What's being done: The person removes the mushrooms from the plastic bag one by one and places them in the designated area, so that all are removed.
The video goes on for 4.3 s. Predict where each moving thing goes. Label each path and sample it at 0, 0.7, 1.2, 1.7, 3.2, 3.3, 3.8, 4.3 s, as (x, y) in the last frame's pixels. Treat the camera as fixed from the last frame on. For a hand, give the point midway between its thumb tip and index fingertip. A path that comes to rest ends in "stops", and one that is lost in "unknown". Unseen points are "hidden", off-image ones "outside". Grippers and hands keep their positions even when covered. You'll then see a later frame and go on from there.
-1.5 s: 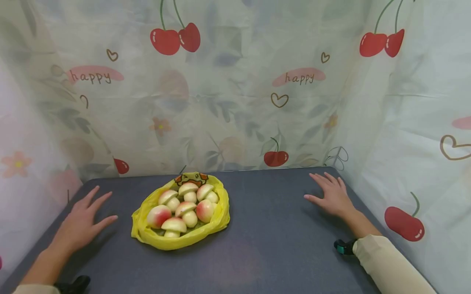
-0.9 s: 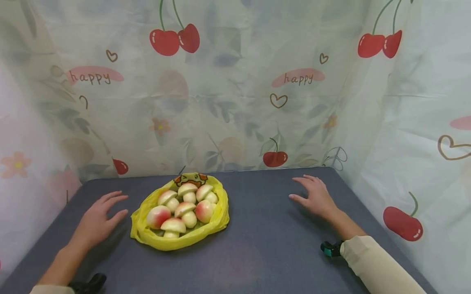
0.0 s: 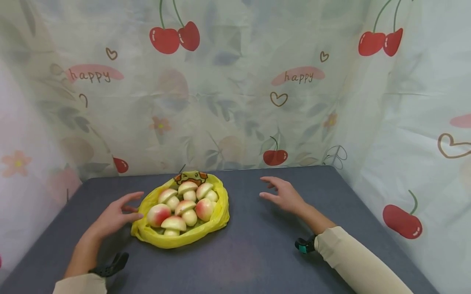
red and cream toy mushroom: (205, 209) (205, 209) (205, 209) (205, 209) (206, 206) (206, 202) (213, 185) (228, 179)
left hand: (149, 201) (155, 206) stops
right hand: (259, 185) (235, 182) (215, 185) (203, 193) (204, 203) (204, 200) (211, 184) (225, 178)

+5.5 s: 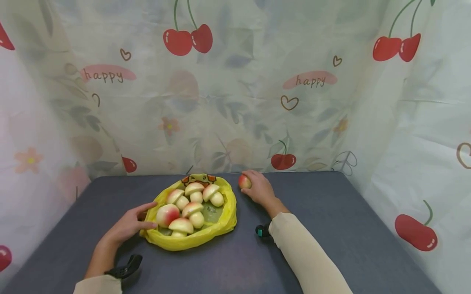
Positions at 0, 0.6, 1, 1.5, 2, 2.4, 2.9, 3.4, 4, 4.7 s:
right hand: (241, 180) (241, 180) (242, 180) (242, 177) (235, 180) (223, 177) (211, 180) (205, 186) (209, 196) (211, 191)

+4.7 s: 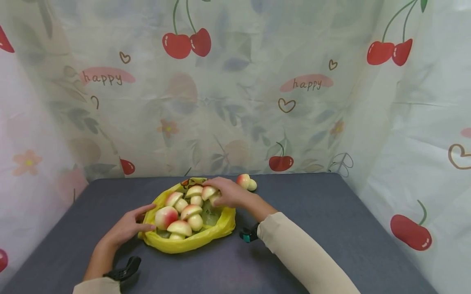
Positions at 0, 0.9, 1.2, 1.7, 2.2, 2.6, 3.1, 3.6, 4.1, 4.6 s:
red and cream toy mushroom: (211, 195) (244, 179) (253, 177) (267, 179) (271, 179) (266, 181) stops
right hand: (209, 192) (240, 177) (250, 176) (263, 177) (268, 175) (263, 176) (263, 176) (265, 176) (261, 179) (241, 186)

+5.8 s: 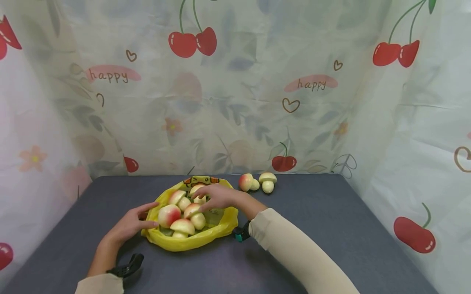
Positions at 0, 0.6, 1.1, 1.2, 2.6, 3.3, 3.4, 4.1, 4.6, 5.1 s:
red and cream toy mushroom: (195, 216) (193, 216) (194, 214) (194, 213) (224, 199) (244, 186) (248, 183) (268, 173) (283, 175) (288, 180)
right hand: (197, 203) (191, 212) (192, 211) (193, 210) (224, 197) (242, 185) (245, 182) (265, 172) (279, 171) (285, 175)

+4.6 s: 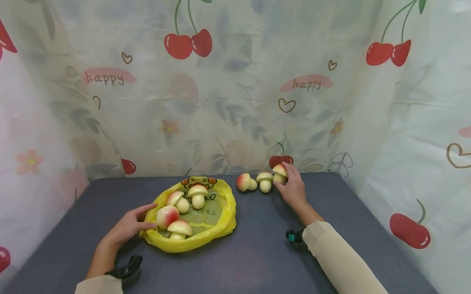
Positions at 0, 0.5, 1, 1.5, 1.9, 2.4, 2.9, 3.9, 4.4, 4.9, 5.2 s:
right hand: (276, 171) (282, 174) (281, 176) (280, 177) (284, 179) (282, 185) (263, 198) (217, 209) (190, 219) (179, 222) (177, 225)

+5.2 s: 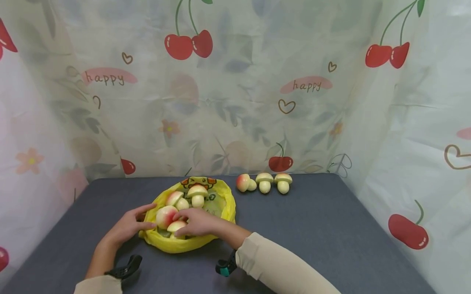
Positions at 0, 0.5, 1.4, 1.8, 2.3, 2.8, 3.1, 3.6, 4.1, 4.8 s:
red and cream toy mushroom: (177, 229) (188, 223) (222, 183) (239, 180) (264, 169) (288, 166) (297, 169) (305, 180) (300, 185) (301, 182)
right hand: (177, 225) (188, 214) (225, 176) (241, 172) (265, 163) (287, 161) (297, 164) (305, 174) stops

